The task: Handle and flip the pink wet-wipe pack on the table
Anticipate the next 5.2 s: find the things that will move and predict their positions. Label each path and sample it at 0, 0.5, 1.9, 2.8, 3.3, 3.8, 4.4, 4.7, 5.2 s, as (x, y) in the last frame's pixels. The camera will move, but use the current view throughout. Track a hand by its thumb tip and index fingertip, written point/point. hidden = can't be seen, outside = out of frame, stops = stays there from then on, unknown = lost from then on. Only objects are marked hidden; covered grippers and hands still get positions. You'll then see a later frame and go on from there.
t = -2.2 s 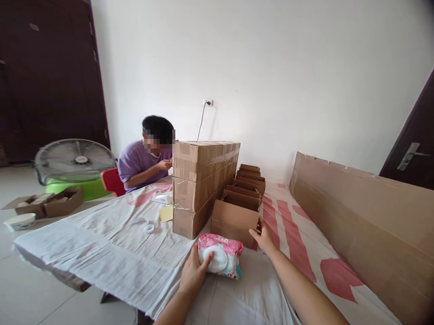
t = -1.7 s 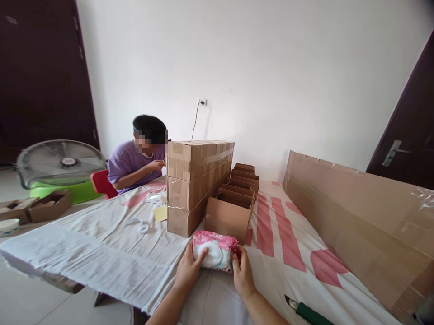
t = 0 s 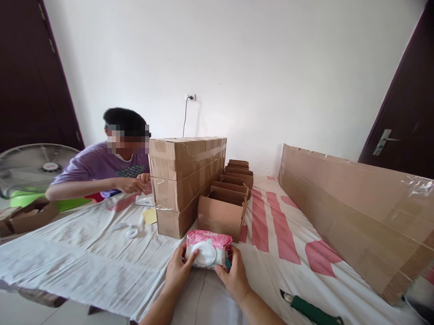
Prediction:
pink wet-wipe pack: (208, 249) (210, 249) (214, 242) stops
right hand: (220, 265)/(228, 245) (220, 263)/(228, 246) (229, 260)/(230, 244) (228, 261)/(229, 245) (229, 260)/(229, 247) (236, 248)/(231, 252) (234, 250)/(231, 251) (234, 257)/(231, 253) (239, 250)/(237, 246)

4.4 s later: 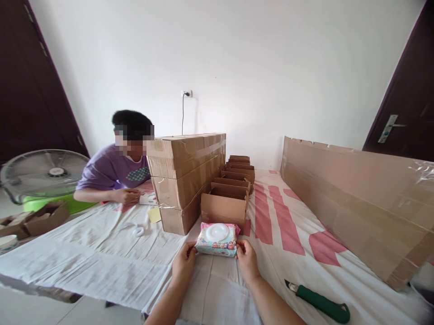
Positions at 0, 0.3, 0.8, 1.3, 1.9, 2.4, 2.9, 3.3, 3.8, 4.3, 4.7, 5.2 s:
left hand: (195, 247)/(198, 244) (195, 249)/(198, 244) (195, 249)/(198, 244) (196, 249)/(198, 242) (196, 249)/(199, 241) (200, 247)/(199, 239) (197, 244)/(192, 236) (207, 247)/(202, 242) (206, 251)/(201, 233) (204, 251)/(191, 233) (204, 250)/(192, 235) (205, 252)/(199, 236)
right hand: (238, 244)/(235, 245) (238, 251)/(235, 247) (242, 244)/(240, 240) (235, 253)/(235, 235) (233, 255)/(235, 238) (234, 251)/(235, 239) (238, 245)/(237, 237) (224, 262)/(230, 241) (237, 244)/(235, 243) (233, 249)/(237, 233) (235, 256)/(230, 244) (234, 248)/(234, 242)

